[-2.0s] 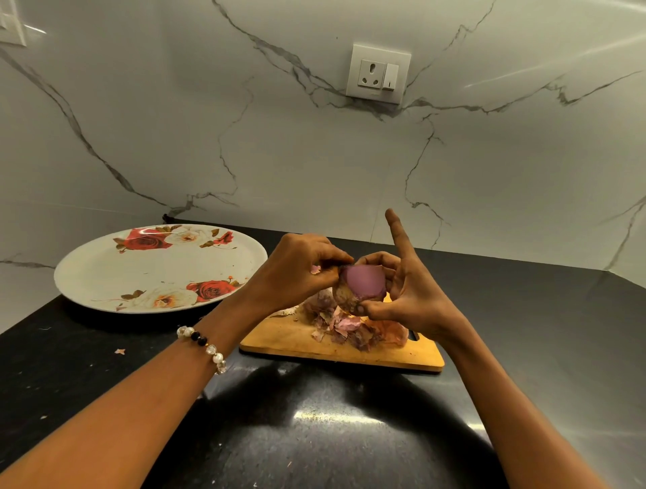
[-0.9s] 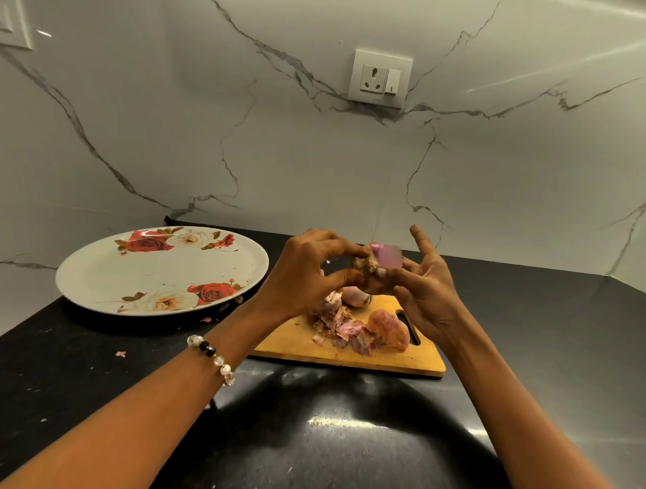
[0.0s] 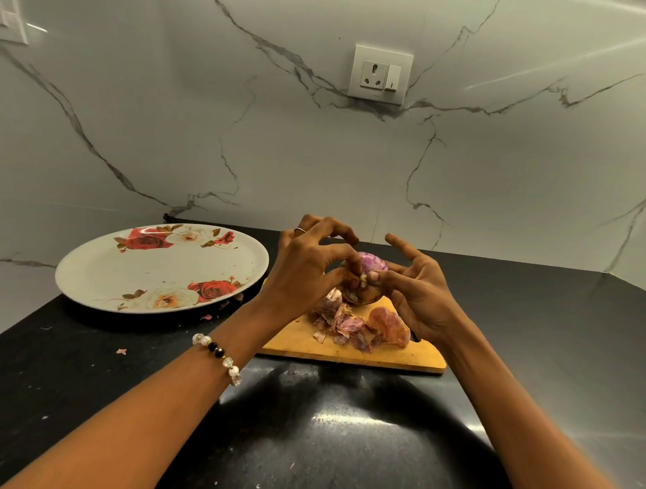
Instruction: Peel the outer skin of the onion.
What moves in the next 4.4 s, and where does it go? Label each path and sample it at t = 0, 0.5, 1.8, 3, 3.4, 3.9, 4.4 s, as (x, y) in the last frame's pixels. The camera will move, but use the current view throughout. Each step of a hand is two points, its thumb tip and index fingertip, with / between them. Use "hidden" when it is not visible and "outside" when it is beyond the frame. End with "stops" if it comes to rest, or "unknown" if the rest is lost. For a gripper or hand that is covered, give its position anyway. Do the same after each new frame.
left hand: (355, 271)/(357, 262) (356, 268)/(358, 259) (352, 270)/(363, 266) (361, 276)/(357, 270) (357, 276)/(353, 263) (351, 258)/(348, 254) (361, 268)/(355, 257)
right hand: (372, 282)/(381, 236) (377, 273)/(390, 235) (369, 279)/(402, 249) (368, 273)/(407, 233) (368, 269)/(410, 236) (369, 269)/(409, 229) (372, 268)/(412, 226)

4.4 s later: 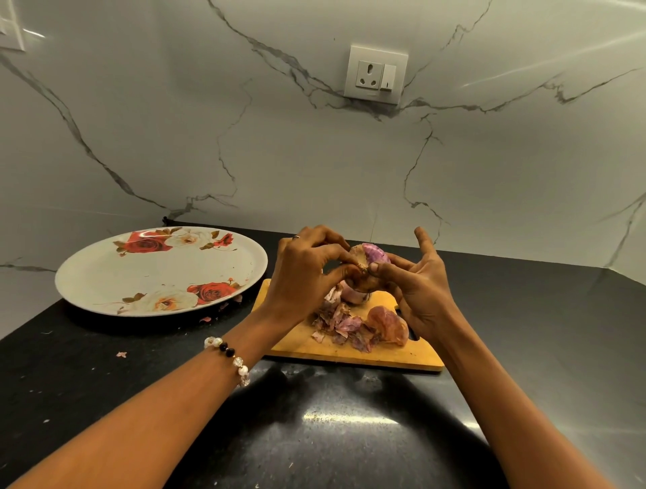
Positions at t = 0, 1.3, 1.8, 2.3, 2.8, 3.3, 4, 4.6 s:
partly peeled red onion: (366, 267) (362, 279) (366, 283) (364, 278) (362, 273) stops
left hand: (358, 268)/(352, 257) (353, 276)/(354, 266) (349, 284)/(358, 264) (355, 267)/(350, 260) (349, 252)/(345, 249) (348, 247)/(343, 224) (319, 233)/(314, 226) (354, 257)/(344, 250)

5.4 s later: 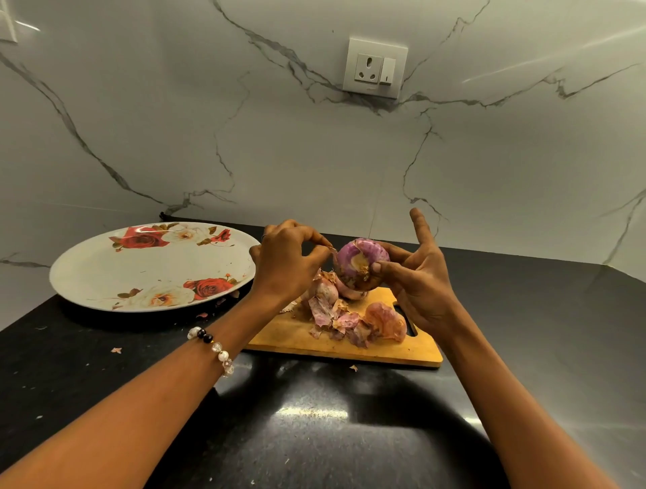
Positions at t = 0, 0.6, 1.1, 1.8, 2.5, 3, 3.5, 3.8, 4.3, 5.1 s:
partly peeled red onion: (362, 264) (367, 262) (368, 263) (370, 260) (374, 259) (381, 252) (374, 258) (364, 262) (368, 266) (384, 257)
left hand: (327, 241)/(327, 242) (319, 236)/(326, 223) (353, 261)/(342, 238) (336, 256)/(327, 228) (357, 252)/(350, 243) (327, 247)/(330, 244) (366, 256)/(361, 239) (361, 263)/(354, 254) (358, 266)/(352, 260) (364, 278)/(355, 275)
right hand: (368, 267)/(405, 210) (373, 268)/(408, 211) (372, 266)/(413, 211) (368, 266)/(404, 216) (374, 261)/(409, 222) (386, 256)/(406, 223) (375, 256)/(409, 230) (370, 259)/(407, 228) (368, 263)/(410, 235) (393, 251)/(415, 243)

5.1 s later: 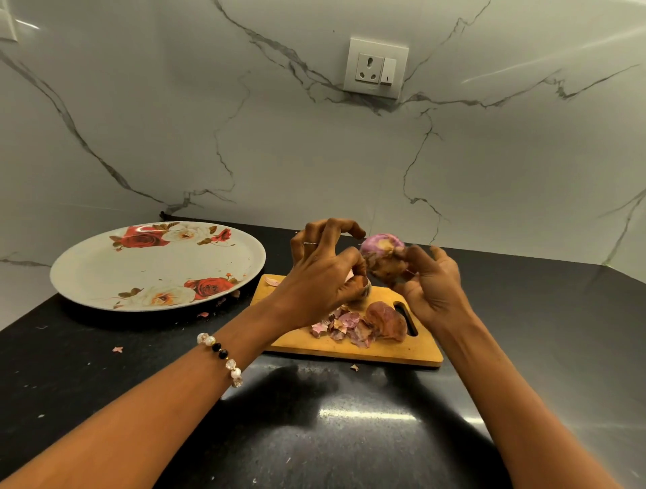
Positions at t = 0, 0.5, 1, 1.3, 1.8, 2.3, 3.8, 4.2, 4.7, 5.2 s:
partly peeled red onion: (384, 257) (372, 261) (373, 265) (372, 266) (388, 254) (397, 251) (368, 266) (381, 260) (383, 251) (372, 252)
left hand: (365, 278)/(355, 275) (361, 265)/(358, 251) (360, 269)/(355, 263) (358, 268)/(348, 268) (338, 267)/(333, 263) (344, 255)/(347, 236) (357, 267)/(354, 259) (337, 265)/(345, 258) (333, 253)/(338, 248) (366, 251)/(360, 237)
right hand: (393, 250)/(415, 242) (380, 256)/(418, 239) (376, 262)/(417, 241) (378, 262)/(412, 244) (402, 242)/(397, 244) (412, 242)/(396, 238) (372, 259)/(410, 238) (389, 253)/(408, 245) (389, 246)/(388, 243) (375, 241)/(403, 231)

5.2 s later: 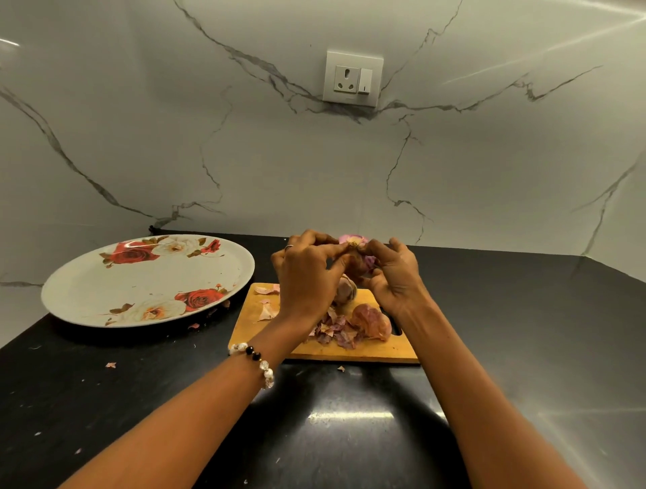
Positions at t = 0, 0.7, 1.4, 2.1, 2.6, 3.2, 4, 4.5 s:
partly peeled red onion: (356, 256) (353, 259) (359, 256) (372, 245) (355, 256) (346, 259) (346, 265) (353, 263)
left hand: (349, 256)/(343, 243) (342, 258)/(336, 254) (344, 253)/(340, 250) (310, 235)/(308, 235) (346, 254)/(340, 242) (338, 261)/(332, 254) (338, 263)/(330, 263) (343, 261)/(332, 259)
right hand: (358, 246)/(386, 235) (355, 248)/(390, 232) (361, 246)/(367, 247) (379, 239)/(380, 240) (356, 253)/(355, 251) (344, 255)/(351, 245) (343, 254)/(357, 254) (345, 252)/(365, 251)

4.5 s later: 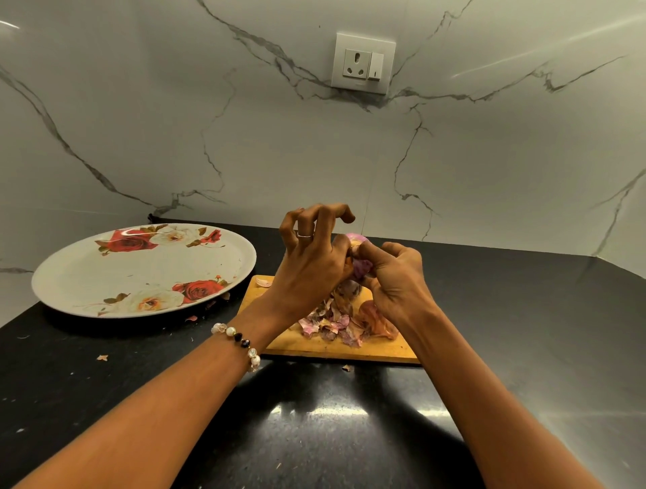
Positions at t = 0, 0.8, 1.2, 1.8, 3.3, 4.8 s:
partly peeled red onion: (359, 257) (354, 248) (351, 253) (362, 246) (365, 234) (360, 250)
left hand: (349, 254)/(337, 252) (346, 254)/(340, 249) (341, 249)/(337, 247) (349, 244)/(345, 244) (351, 238)/(340, 229) (352, 248)/(348, 231)
right hand: (351, 245)/(371, 245) (350, 244)/(353, 240) (353, 244)/(348, 246) (365, 234)/(361, 238) (374, 226)/(367, 228) (357, 241)/(351, 236)

